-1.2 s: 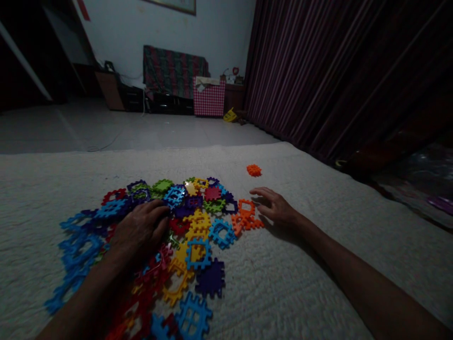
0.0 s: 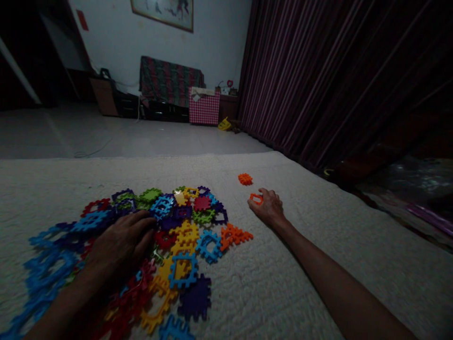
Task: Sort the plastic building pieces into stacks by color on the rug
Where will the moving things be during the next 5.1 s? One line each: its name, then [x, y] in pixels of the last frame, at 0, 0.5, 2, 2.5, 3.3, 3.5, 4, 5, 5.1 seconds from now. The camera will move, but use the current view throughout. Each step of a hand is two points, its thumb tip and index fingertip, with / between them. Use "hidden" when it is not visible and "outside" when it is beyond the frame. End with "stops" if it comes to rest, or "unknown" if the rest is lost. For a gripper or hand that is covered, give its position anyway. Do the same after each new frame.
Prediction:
orange square frame piece: [256, 199] [258, 196] [257, 193] [256, 193] [257, 194] [258, 193] [249, 178] [245, 177] [245, 177]
right hand: [251, 200]/[258, 190] [254, 198]/[261, 188] [256, 197]/[260, 190] [257, 198]/[260, 190] [256, 197]/[261, 190] [256, 197]/[260, 192] [248, 179]/[252, 174] [234, 243]/[222, 234] [234, 242]/[223, 235]

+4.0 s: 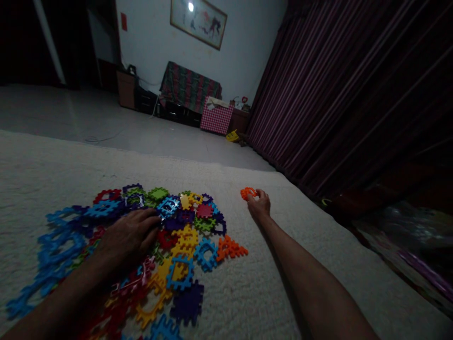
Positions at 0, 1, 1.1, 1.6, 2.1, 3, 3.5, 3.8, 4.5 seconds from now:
orange triangle piece: [224, 249] [222, 251] [222, 251] [233, 241] [235, 244] stops
orange triangle piece: [236, 249] [232, 249] [231, 249] [237, 232] [245, 231] stops
orange triangle piece: hidden outside outside outside outside outside outside [148, 249] [236, 226]
left hand: [159, 227]/[163, 221] [158, 226]/[162, 221] [158, 227]/[162, 221] [158, 227]/[162, 221] [150, 210]/[157, 212] [126, 221]/[138, 215] [122, 223]/[136, 217] [125, 225]/[138, 219] [130, 228]/[144, 225]
right hand: [250, 194]/[254, 190] [229, 255]/[220, 244] [230, 254]/[221, 245] [239, 234]/[233, 231] [251, 231]/[242, 225] unknown

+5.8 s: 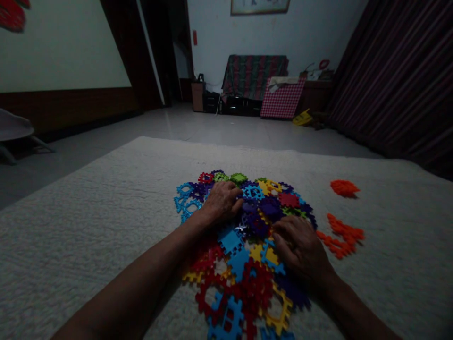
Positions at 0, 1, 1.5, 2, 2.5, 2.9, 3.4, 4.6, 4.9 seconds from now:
blue square frame piece: [273, 257] [273, 257] [273, 257] [273, 257] [273, 257] [273, 257] [272, 240] hidden hidden
left hand: [241, 199]/[241, 194] [223, 191]/[228, 187] [255, 210]/[260, 200] [235, 202]/[242, 202] [246, 216]/[254, 210] [252, 220]/[255, 222] [248, 229]/[255, 217] [240, 203]/[247, 203] [242, 205]/[247, 204]
right hand: [276, 233]/[274, 231] [281, 234]/[275, 227] [272, 235]/[265, 225] [301, 220]/[293, 213] [290, 225]/[282, 225] [284, 229]/[272, 226] [269, 247]/[265, 230] [250, 288]/[238, 278] [252, 277]/[242, 263]

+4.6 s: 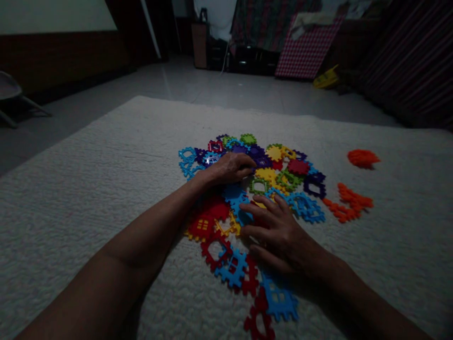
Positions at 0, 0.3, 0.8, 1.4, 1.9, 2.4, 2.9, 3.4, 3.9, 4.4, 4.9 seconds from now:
blue square piece with arched hole: [307, 208] [307, 208] [305, 205] [303, 202] [291, 198] stops
blue four-pane window piece: [280, 296] [280, 296] [289, 308] hidden hidden hidden hidden hidden hidden hidden hidden
left hand: [249, 170]/[256, 170] [251, 171]/[256, 171] [296, 301]/[299, 278] [280, 285]/[286, 276] [269, 240]/[280, 237] [273, 242]/[279, 241] [274, 238]/[276, 239] [274, 241]/[273, 239] [272, 238]/[274, 239] [301, 250]/[307, 252] [297, 237]/[308, 241]
right hand: [255, 242]/[244, 234] [259, 234]/[249, 222] [299, 207]/[289, 197] [299, 197]/[293, 190] [303, 193]/[294, 182] [285, 163]/[288, 159] [292, 171]/[294, 164] [275, 147]/[275, 143] [294, 158]/[292, 154] [350, 197]/[348, 181] [342, 205]/[341, 186]

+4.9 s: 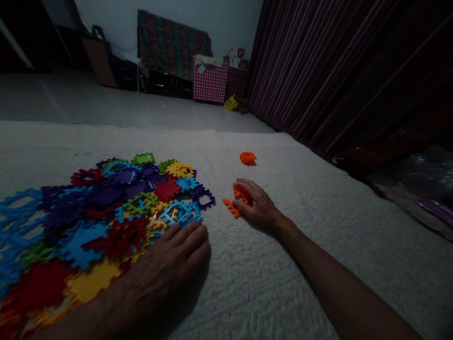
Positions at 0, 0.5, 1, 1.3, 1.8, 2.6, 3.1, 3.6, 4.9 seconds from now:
orange triangle piece: [244, 198] [244, 198] [244, 198] [244, 198] [244, 198] [244, 198] [244, 198] [247, 191] [256, 167]
orange triangle piece: [239, 191] [238, 189] [256, 182] [254, 180] [256, 169] [251, 167] stops
right hand: [236, 202]/[233, 185] [244, 194]/[239, 190] [265, 184]/[260, 177] [255, 180]/[259, 178] [254, 174]/[256, 171] [256, 172]/[255, 169] [256, 189]/[253, 182] [249, 196]/[245, 187] [250, 168]/[255, 162]

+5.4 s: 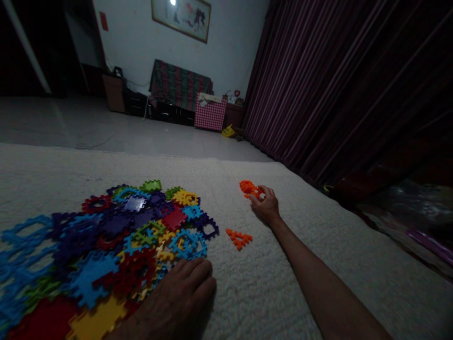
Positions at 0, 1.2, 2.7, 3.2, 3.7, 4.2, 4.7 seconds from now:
orange triangle piece: [256, 193] [252, 209] stops
orange triangle piece: [248, 196] [252, 196] [262, 198] [264, 195] [262, 196] [261, 197] [253, 190]
right hand: [252, 195]/[257, 187] [250, 200]/[253, 198] [254, 200]/[260, 200] [269, 189]/[264, 187] unknown

